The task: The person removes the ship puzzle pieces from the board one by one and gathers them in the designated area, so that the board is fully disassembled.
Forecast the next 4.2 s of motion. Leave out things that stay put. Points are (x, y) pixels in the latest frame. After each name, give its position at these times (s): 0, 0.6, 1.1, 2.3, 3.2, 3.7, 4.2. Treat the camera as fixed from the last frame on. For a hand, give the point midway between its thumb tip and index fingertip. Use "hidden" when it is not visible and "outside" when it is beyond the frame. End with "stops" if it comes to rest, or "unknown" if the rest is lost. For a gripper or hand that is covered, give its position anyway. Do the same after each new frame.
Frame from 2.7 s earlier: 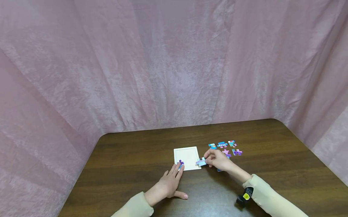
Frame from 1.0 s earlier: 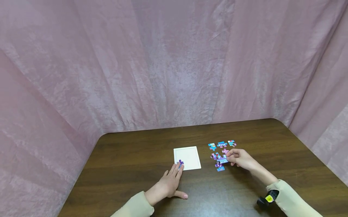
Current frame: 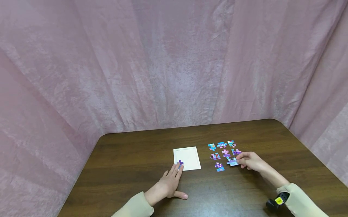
right hand: (234, 161) (234, 163) (233, 163) (223, 158) (210, 158) (204, 160) (197, 161)

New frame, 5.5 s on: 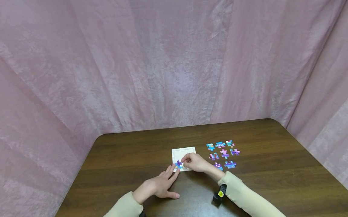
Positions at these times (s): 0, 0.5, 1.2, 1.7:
small purple and blue corner puzzle piece: (179, 165) (178, 164) (187, 160) (196, 158)
right hand: (182, 163) (180, 162) (187, 158) (195, 155)

